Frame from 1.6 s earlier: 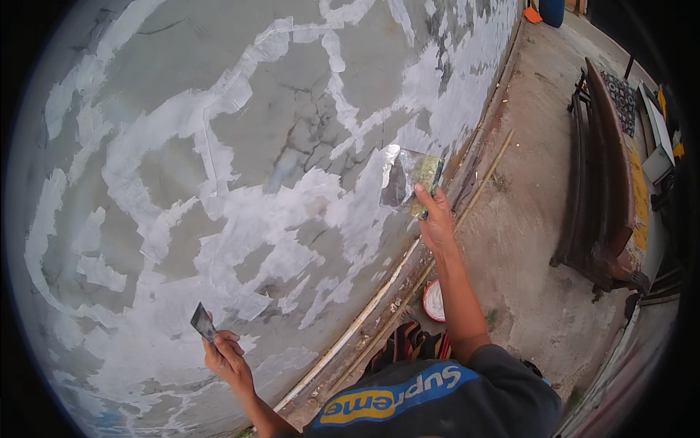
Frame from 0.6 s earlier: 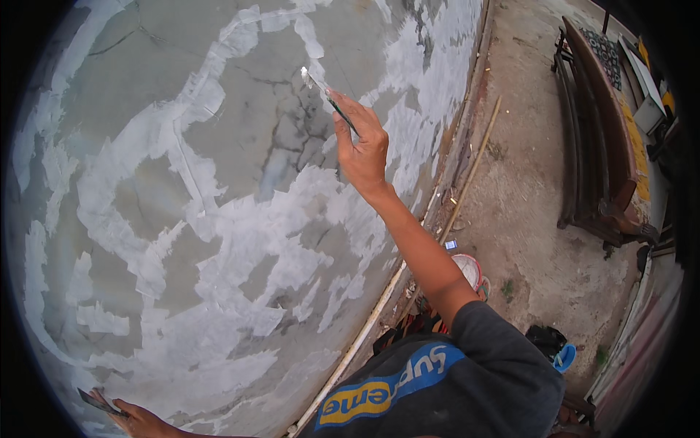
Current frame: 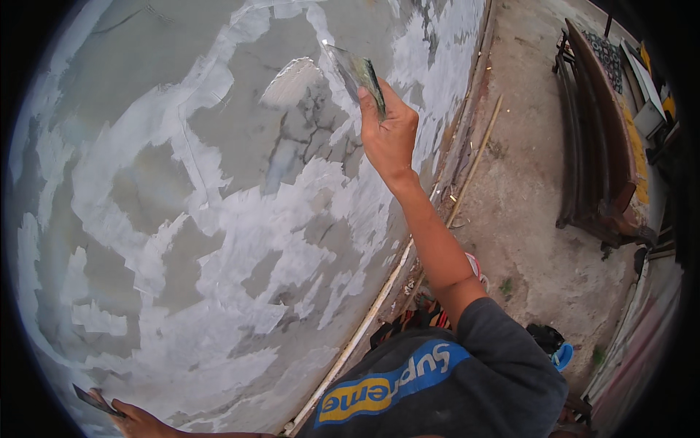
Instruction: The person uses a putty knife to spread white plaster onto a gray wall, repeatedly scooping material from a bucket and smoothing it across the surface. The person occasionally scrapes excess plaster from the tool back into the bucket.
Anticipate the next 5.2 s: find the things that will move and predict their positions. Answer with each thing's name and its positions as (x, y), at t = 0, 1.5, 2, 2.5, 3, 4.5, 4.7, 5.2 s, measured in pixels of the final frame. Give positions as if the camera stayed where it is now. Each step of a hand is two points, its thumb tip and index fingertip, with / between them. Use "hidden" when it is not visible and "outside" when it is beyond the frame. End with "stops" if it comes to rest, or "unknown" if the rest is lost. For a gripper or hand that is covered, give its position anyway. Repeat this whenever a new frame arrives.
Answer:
wide metal scraper with green edge: (357, 79) (244, 132) (277, 99) (340, 52) (234, 147) (274, 39) (233, 123) (308, 62)
left hand: (115, 402)/(95, 391) (110, 403)/(92, 391) (114, 403)/(78, 390) (113, 404)/(78, 389) (113, 404)/(77, 387) (110, 399)/(77, 385) (110, 400)/(90, 388) (112, 398)/(95, 385)
right hand: (359, 97)/(358, 78) (284, 147)/(251, 117) (300, 129)/(278, 91) (342, 69)/(344, 51) (281, 152)/(255, 120) (291, 89)/(278, 37) (265, 155)/(234, 112) (314, 79)/(310, 52)

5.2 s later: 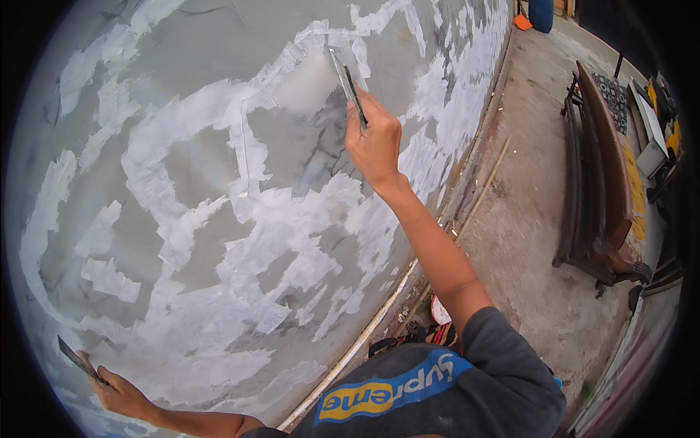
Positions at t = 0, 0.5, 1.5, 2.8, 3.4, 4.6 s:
wide metal scraper with green edge: (349, 88) (352, 65) (302, 119) (263, 173) (293, 130) (293, 115)
right hand: (352, 103)/(352, 79) (352, 98)/(347, 70) (325, 156)/(307, 119) (292, 178)/(280, 148) (310, 165)/(288, 129) (307, 124)/(283, 132)

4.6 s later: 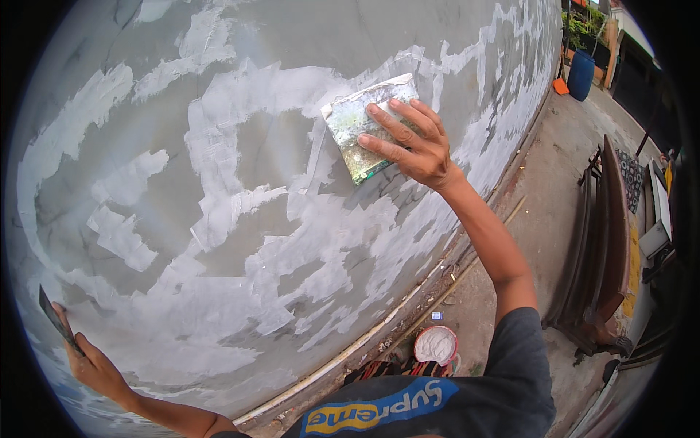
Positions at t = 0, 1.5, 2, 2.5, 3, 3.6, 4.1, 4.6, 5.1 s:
wide metal scraper with green edge: (370, 126) (427, 125) (336, 194) (317, 195) (361, 140) (414, 97) (358, 202) (349, 169) (409, 116)
left hand: (72, 334)/(60, 309) (73, 326)/(62, 314) stops
right hand: (378, 139)/(358, 140) (427, 150)/(426, 129) (370, 208)/(355, 177) (352, 211)/(331, 185) (386, 144)/(358, 141) (426, 137)/(418, 96) (394, 196)/(362, 186) (374, 194)/(354, 165) (416, 155)/(414, 119)

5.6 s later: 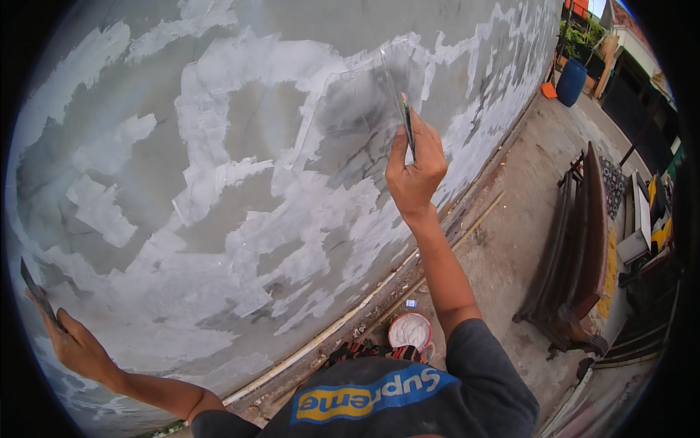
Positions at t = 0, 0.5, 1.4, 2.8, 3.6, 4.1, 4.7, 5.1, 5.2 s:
wide metal scraper with green edge: (398, 99) (388, 126) (349, 178) (342, 177) (327, 195) (342, 171) (398, 143) (370, 170) (413, 135)
right hand: (390, 148)/(387, 108) (385, 163)/(381, 130) (380, 190)/(355, 170) (349, 211)/(355, 169) (356, 216)/(347, 183) (348, 207)/(354, 167) (396, 171)/(403, 140) (384, 194)/(385, 162) (400, 174)/(406, 138)

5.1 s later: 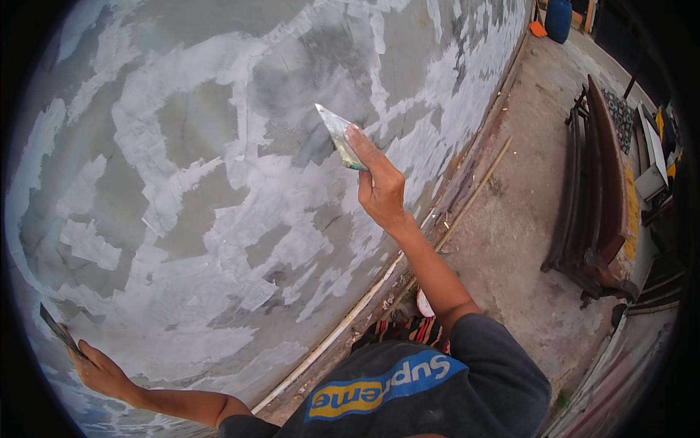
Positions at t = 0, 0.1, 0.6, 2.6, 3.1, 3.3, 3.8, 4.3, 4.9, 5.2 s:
wide metal scraper with green edge: (341, 138) (380, 91) (382, 144) (337, 160) (388, 140) (354, 146) (374, 146) (394, 161) (381, 159) (337, 199)
right hand: (365, 160)/(352, 127) (378, 136)/(372, 97) (373, 178)/(372, 142) (347, 190)/(346, 155) (388, 160)/(388, 129) (365, 178)/(359, 147) (374, 179)/(376, 148) (388, 178)/(389, 151) (379, 190)/(380, 162) (352, 221)/(345, 195)

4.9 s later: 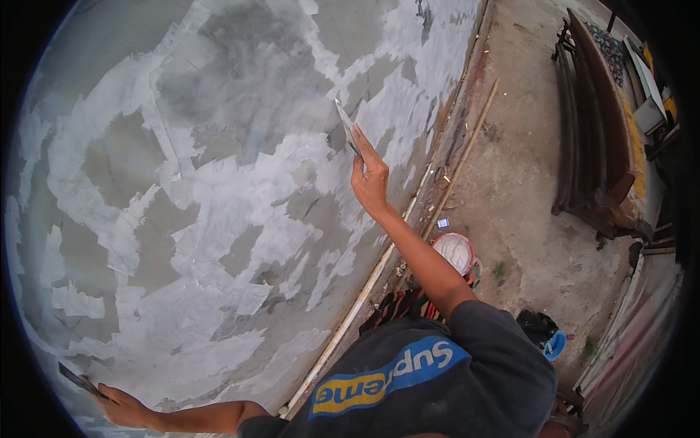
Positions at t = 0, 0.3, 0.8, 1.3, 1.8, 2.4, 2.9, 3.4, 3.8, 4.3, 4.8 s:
wide metal scraper with green edge: (349, 129) (311, 183) (354, 132) (361, 122) (313, 161) (358, 110) (286, 158) (356, 102) (344, 129) (328, 163) (355, 117)
right hand: (355, 164)/(347, 133) (333, 203)/(317, 178) (360, 152)/(356, 132) (362, 156)/(357, 129) (335, 190)/(317, 162) (361, 138)/(361, 118) (309, 194)/(293, 159) (356, 133)/(357, 111) (356, 161)/(352, 136) (353, 184)/(340, 157) (369, 146)/(358, 120)

